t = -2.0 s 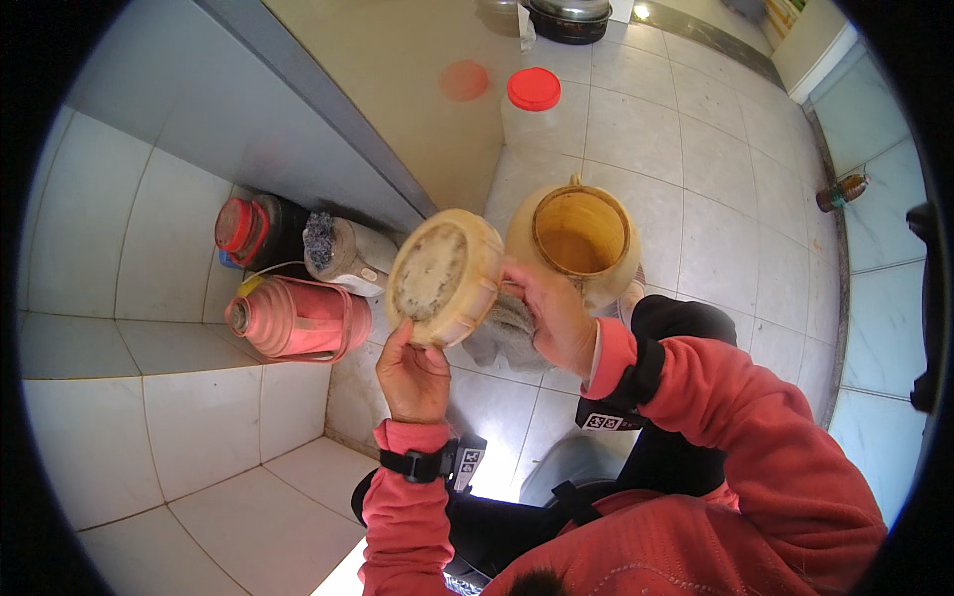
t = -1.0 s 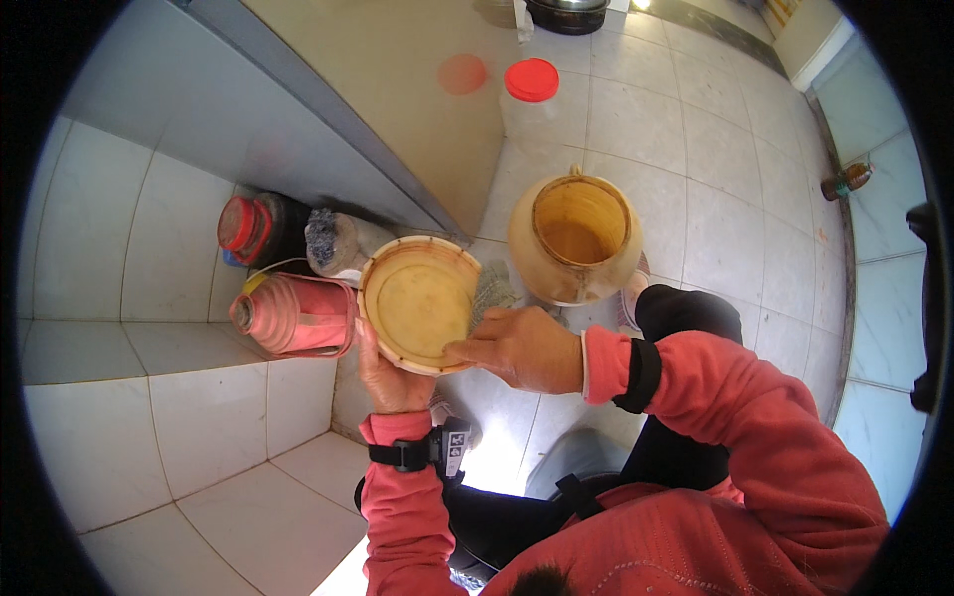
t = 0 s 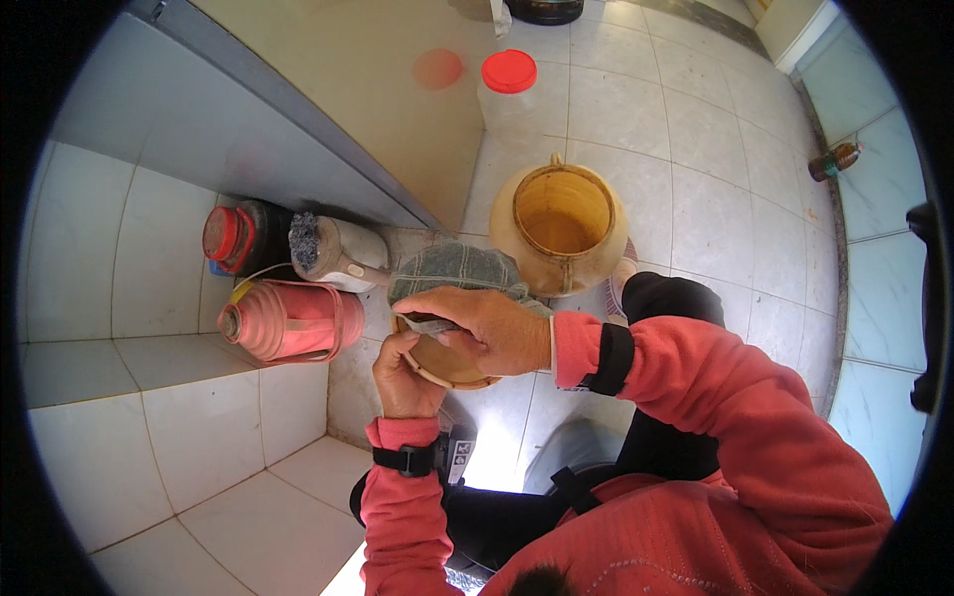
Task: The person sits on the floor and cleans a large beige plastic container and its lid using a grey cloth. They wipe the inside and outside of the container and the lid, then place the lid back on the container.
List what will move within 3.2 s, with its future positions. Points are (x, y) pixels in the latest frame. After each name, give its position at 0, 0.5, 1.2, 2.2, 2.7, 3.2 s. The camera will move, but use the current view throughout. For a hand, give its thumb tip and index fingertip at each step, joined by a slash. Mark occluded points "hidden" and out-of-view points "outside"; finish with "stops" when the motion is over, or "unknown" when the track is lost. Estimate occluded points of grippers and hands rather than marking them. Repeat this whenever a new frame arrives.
beige plastic lid: (444, 355) (444, 323) (432, 314) (449, 323) (430, 311) (445, 314)
grey cloth: (459, 276) (474, 264) (496, 291) (470, 267) (476, 298) (503, 298)
left hand: (407, 336)/(417, 299) (402, 344)/(413, 307) (390, 340)/(395, 300) (423, 351)/(418, 315) (398, 348)/(402, 311) (401, 343)/(406, 302)
right hand: (437, 345)/(403, 306) (474, 323)/(442, 281) (496, 357)/(469, 349) (462, 310)/(425, 285) (469, 382)/(444, 366) (492, 285)/(466, 276)

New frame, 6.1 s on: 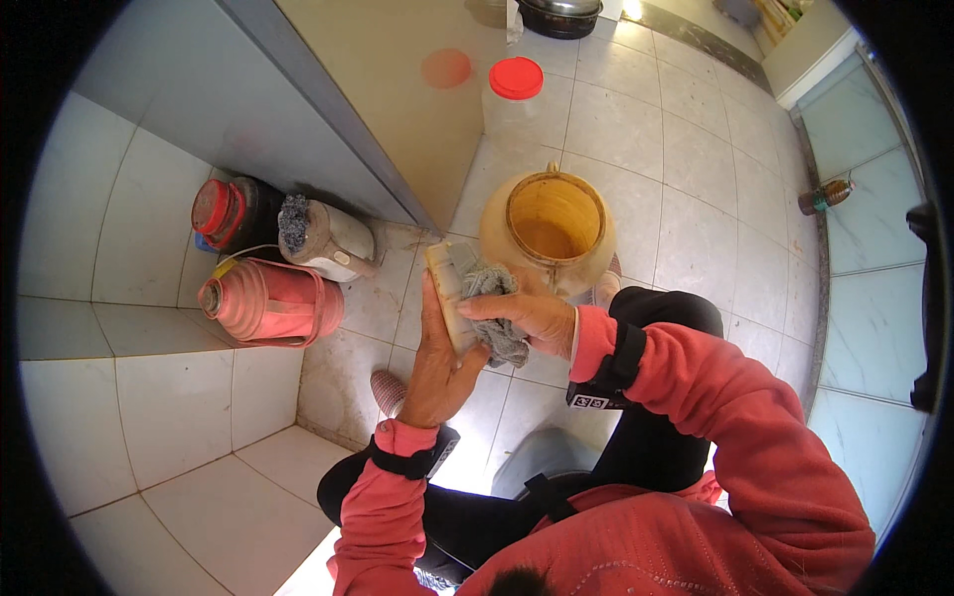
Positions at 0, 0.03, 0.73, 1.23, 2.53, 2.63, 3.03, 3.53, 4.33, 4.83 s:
beige plastic lid: (449, 299) (449, 299) (430, 326) (454, 329) (451, 319) (456, 315) (446, 304) (448, 288) (429, 311) (419, 320)
grey cloth: (493, 310) (493, 310) (488, 322) (500, 320) (501, 319) (505, 316) (495, 313) (498, 319) (482, 322) (477, 337)
left hand: (478, 347)/(429, 278) (480, 348)/(431, 278) (396, 301)/(399, 279) (474, 339)/(410, 275) (481, 357)/(405, 267) (497, 368)/(412, 268) (444, 323)/(418, 263) (458, 320)/(430, 271) (376, 298)/(412, 278) (367, 301)/(413, 277)
right hand: (464, 308)/(456, 286) (464, 309)/(456, 286) (471, 356)/(449, 313) (470, 303)/(455, 298) (475, 301)/(454, 293) (476, 297)/(457, 290) (471, 309)/(452, 277) (478, 288)/(459, 282) (464, 353)/(453, 314) (462, 375)/(448, 334)

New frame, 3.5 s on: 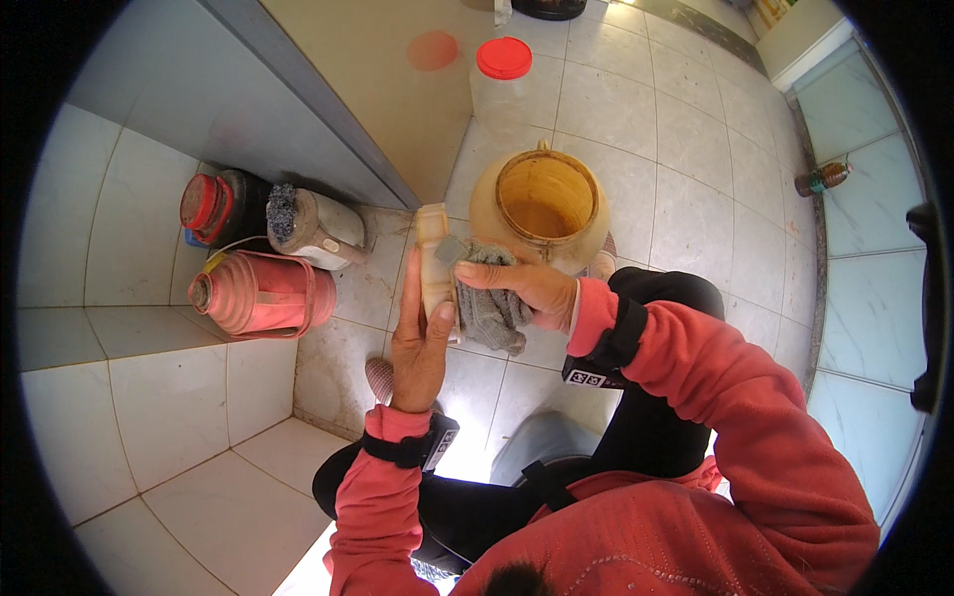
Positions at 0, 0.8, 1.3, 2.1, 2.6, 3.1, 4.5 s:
beige plastic lid: (435, 271) (417, 296) (408, 306) (442, 307) (423, 298) (425, 300) (443, 280)
grey cloth: (487, 301) (471, 305) (467, 321) (493, 313) (472, 316) (465, 335) (497, 281)
left hand: (446, 304)/(417, 254) (362, 284)/(400, 262) (353, 287)/(400, 261) (443, 321)/(409, 250) (385, 287)/(419, 257) (395, 302)/(421, 274) (455, 337)/(422, 264)
right hand: (464, 270)/(446, 265) (453, 338)/(442, 298) (452, 360)/(436, 318) (460, 313)/(442, 285) (460, 350)/(445, 314) (459, 378)/(440, 338) (480, 223)/(459, 246)

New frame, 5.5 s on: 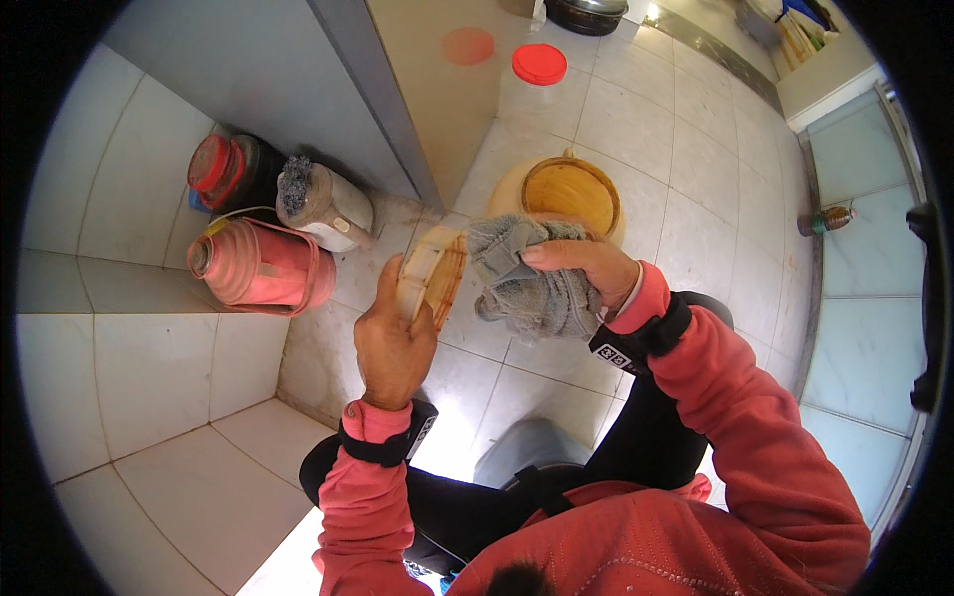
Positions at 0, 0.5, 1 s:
grey cloth: (529, 279) (516, 273) (502, 283)
left hand: (419, 307)/(395, 258) (418, 309)/(401, 260) (418, 317)/(415, 258)
right hand: (532, 256)/(489, 235) (515, 292)/(484, 255) (513, 308)/(470, 269)

